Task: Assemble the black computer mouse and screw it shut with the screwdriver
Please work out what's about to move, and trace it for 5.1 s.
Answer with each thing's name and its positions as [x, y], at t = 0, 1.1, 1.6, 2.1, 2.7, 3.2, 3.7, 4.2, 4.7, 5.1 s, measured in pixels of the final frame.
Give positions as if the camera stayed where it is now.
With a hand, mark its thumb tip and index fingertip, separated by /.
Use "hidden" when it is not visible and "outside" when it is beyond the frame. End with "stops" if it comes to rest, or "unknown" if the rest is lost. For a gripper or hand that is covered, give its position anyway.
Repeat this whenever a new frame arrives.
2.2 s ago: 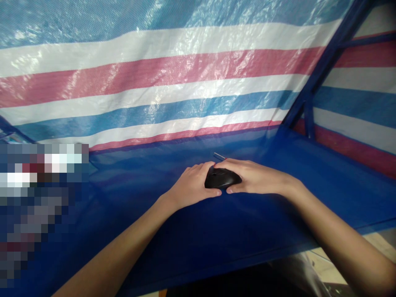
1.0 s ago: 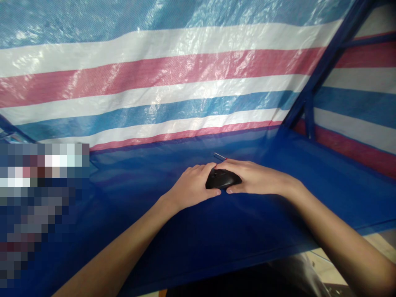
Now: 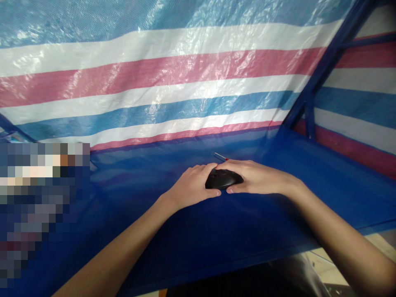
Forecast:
black computer mouse: [224, 179] [224, 180] [225, 175] [224, 172] [223, 166] [220, 167] [219, 166] stops
left hand: [221, 193]/[220, 169] [222, 193]/[221, 169] [225, 187]/[220, 162] [208, 162]/[217, 167] [203, 159]/[215, 159] [203, 158]/[217, 159] [200, 157]/[213, 158] [199, 156]/[213, 158] stops
right hand: [229, 192]/[213, 170] [229, 193]/[214, 170] [231, 188]/[215, 167] [230, 183]/[216, 164] [229, 146]/[224, 154] [227, 147]/[224, 157] [226, 147]/[222, 156] [228, 144]/[221, 153] stops

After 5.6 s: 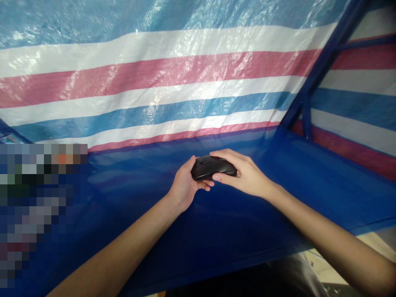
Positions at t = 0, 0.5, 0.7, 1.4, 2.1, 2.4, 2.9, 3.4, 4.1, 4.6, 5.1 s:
black computer mouse: [213, 167] [213, 170] [213, 170] [208, 172] [223, 170] [220, 184] [220, 190] [207, 181] [207, 187] stops
left hand: [195, 158]/[211, 163] [197, 159]/[210, 163] [198, 159]/[212, 165] [193, 159]/[205, 163] [217, 161]/[221, 166] [233, 183]/[226, 174] [229, 182]/[224, 168] [209, 161]/[209, 157] [211, 165]/[217, 164] [209, 166]/[217, 165] [204, 162]/[209, 161]

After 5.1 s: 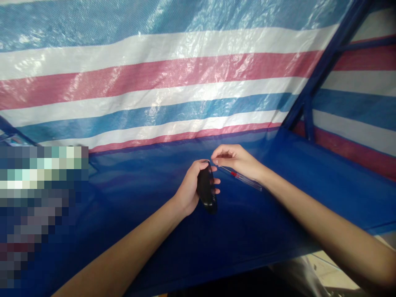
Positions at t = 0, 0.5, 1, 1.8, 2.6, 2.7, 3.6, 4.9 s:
left hand: [206, 163]/[211, 162] [208, 164]/[214, 165] [209, 165]/[215, 164] [205, 163]/[216, 167] [205, 162]/[218, 165] [206, 162]/[219, 165] [204, 163]/[218, 169] [203, 163]/[217, 165]

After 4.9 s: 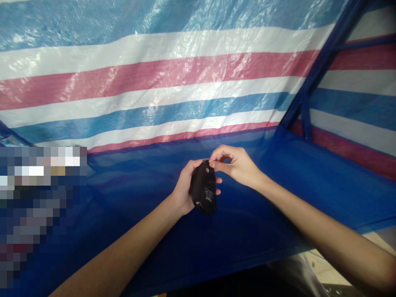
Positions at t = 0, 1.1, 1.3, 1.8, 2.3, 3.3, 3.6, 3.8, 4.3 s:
black computer mouse: [204, 188] [204, 189] [203, 188] [204, 192] [204, 195] [206, 201] [207, 202] [210, 203] [213, 207]
screwdriver with clear purple and red handle: [238, 178] [238, 178] [238, 178] [238, 178] [233, 174] [227, 175] stops
left hand: [201, 162]/[215, 164] [202, 163]/[215, 167] [201, 163]/[213, 167] [209, 170]/[211, 162] [210, 175]/[214, 168] [211, 175]/[213, 172] [211, 174]/[214, 173] [212, 173]/[216, 176] [212, 177]/[217, 179]
right hand: [212, 164]/[212, 163] [213, 164]/[210, 167] [213, 165]/[207, 168] [218, 165]/[214, 166] [227, 171]/[234, 175] [222, 176]/[225, 181] [220, 176]/[224, 182] [222, 177]/[224, 182] [223, 178]/[226, 183]

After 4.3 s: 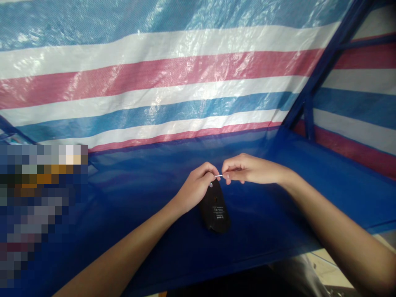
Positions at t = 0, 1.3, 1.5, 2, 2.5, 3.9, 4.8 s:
black computer mouse: [215, 206] [217, 207] [220, 209] [222, 211] [234, 214] [224, 214] [224, 212]
screwdriver with clear purple and red handle: [231, 175] [229, 154] [227, 153] [225, 156] [222, 164] stops
left hand: [214, 176]/[219, 179] [219, 170]/[220, 177] [220, 171]/[224, 181] [216, 181]/[226, 182] [222, 182]/[227, 180] [220, 179]/[223, 185] [223, 179]/[225, 184]
right hand: [225, 178]/[228, 183] [224, 155]/[228, 152] [219, 160]/[219, 156] [216, 173]/[222, 175] [213, 178]/[223, 178] [217, 179]/[222, 178] [219, 177]/[220, 177]

